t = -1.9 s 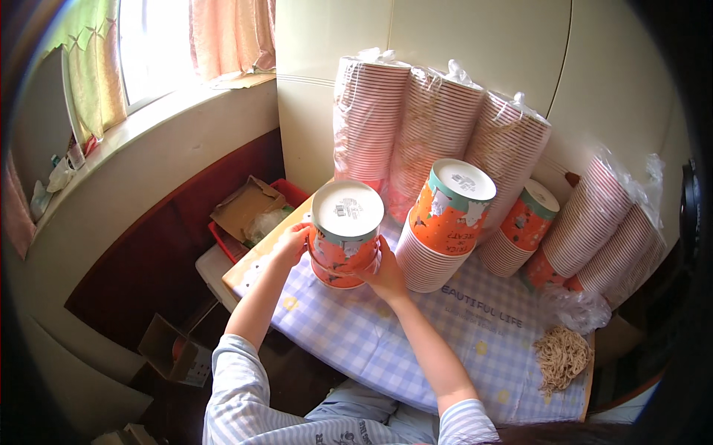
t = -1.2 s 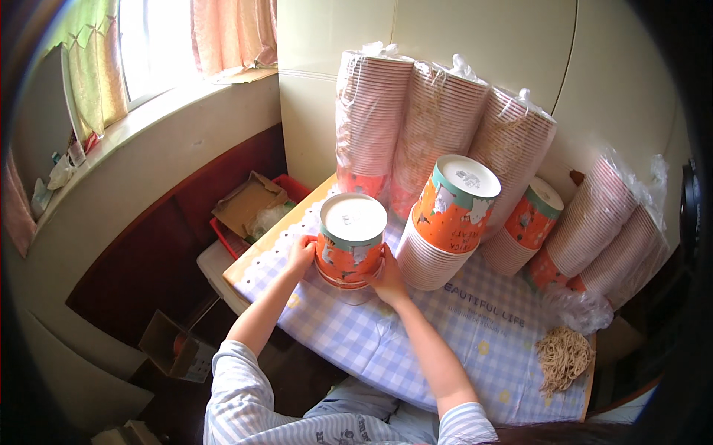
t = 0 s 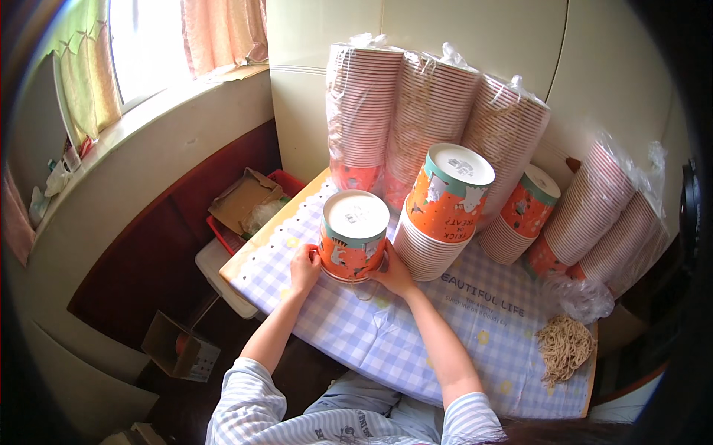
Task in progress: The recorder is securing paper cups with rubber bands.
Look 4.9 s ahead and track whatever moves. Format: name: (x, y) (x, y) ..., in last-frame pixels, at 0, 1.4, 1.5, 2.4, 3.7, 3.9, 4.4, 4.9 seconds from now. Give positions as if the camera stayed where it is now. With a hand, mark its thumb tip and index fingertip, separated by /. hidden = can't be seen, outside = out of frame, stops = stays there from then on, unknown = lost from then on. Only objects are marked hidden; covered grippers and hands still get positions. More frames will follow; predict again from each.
orange Halloween paper bucket: (450, 192) (450, 192) (450, 192) (460, 176) (480, 288) (497, 279) (488, 279) (473, 286)
left hand: (315, 252)/(315, 247) (369, 209)/(366, 190) (389, 206)/(390, 183) (460, 178)/(448, 151) (446, 275)/(448, 269) (449, 286)/(450, 273) (448, 296)/(445, 286) (467, 325)/(470, 318)
right hand: (365, 275)/(385, 237) (463, 361)/(469, 349) (467, 364)/(473, 354) (474, 363)/(476, 358) (508, 309)/(501, 313) (512, 313)/(511, 307) (502, 320)/(514, 306) (480, 324)/(498, 304)

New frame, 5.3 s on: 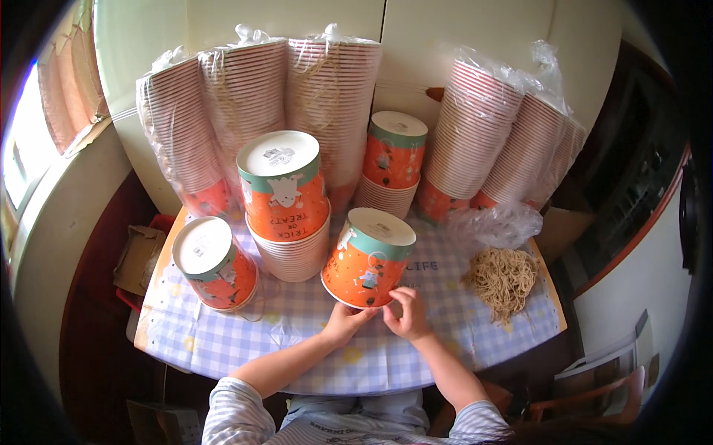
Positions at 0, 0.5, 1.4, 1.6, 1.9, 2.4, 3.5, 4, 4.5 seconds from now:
tan piece of cord: hidden hidden hidden hidden hidden (419, 273) (390, 295) stops
right hand: (386, 305)/(393, 290) (377, 310)/(382, 301) (411, 292)/(413, 288) (433, 284)/(432, 275) (473, 279)/(472, 273) (414, 269)/(416, 269) (382, 297)/(386, 293) stops

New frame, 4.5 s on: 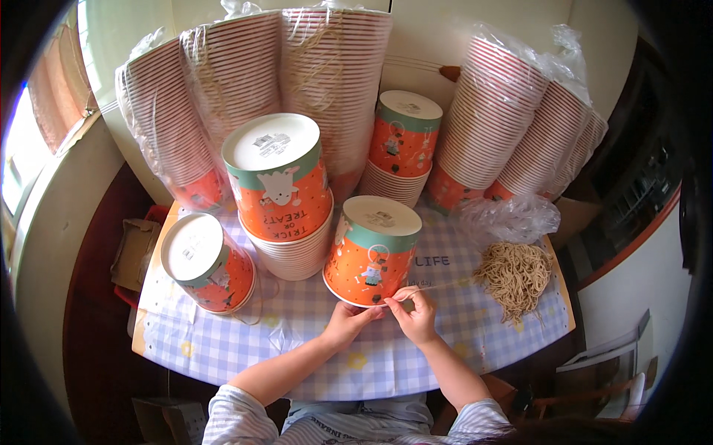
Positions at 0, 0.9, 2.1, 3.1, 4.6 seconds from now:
orange Halloween paper bucket: (372, 251) (371, 250) (368, 256) (360, 260) (341, 286)
tan piece of cord: (405, 294) (404, 289) (409, 288) (421, 293) (380, 268)
left hand: (378, 308)/(383, 299) (377, 308)/(382, 299) (378, 306)/(383, 300) (375, 311)/(383, 301) (371, 260)/(373, 264)
right hand: (386, 299)/(397, 298) (385, 302)/(391, 300) (382, 304)/(395, 305) (381, 318)/(387, 301) (385, 258)/(379, 242)

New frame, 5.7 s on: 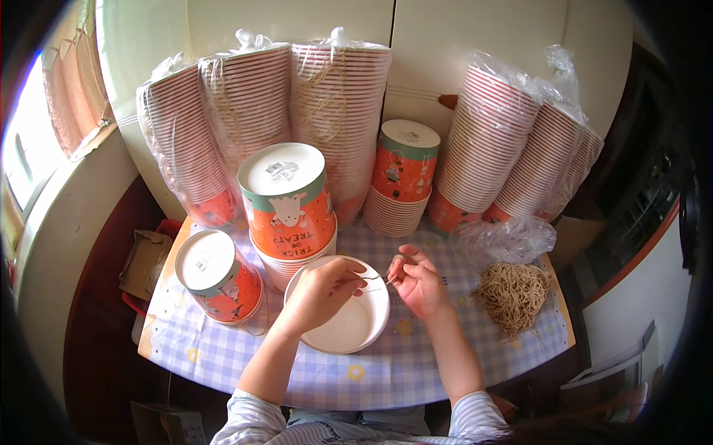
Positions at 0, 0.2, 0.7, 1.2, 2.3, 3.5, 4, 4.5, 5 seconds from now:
tan piece of cord: (380, 278) (389, 286) (400, 288) (408, 274) (386, 282) (377, 274) stops
left hand: (358, 283)/(361, 271) (365, 289)/(362, 281) (389, 310)/(390, 303) (395, 289)/(394, 285) (376, 259)/(371, 261) (368, 244)/(366, 248) (386, 267)/(378, 250) (411, 251)/(390, 253) (367, 260)/(362, 250)
right hand: (407, 266)/(402, 251) (408, 285)/(394, 271) (399, 307)/(374, 298) (415, 281)/(402, 262) (398, 288)/(400, 273) (371, 296)/(376, 293) (383, 274)/(396, 250) (379, 280)/(386, 253) (384, 271)/(389, 266)

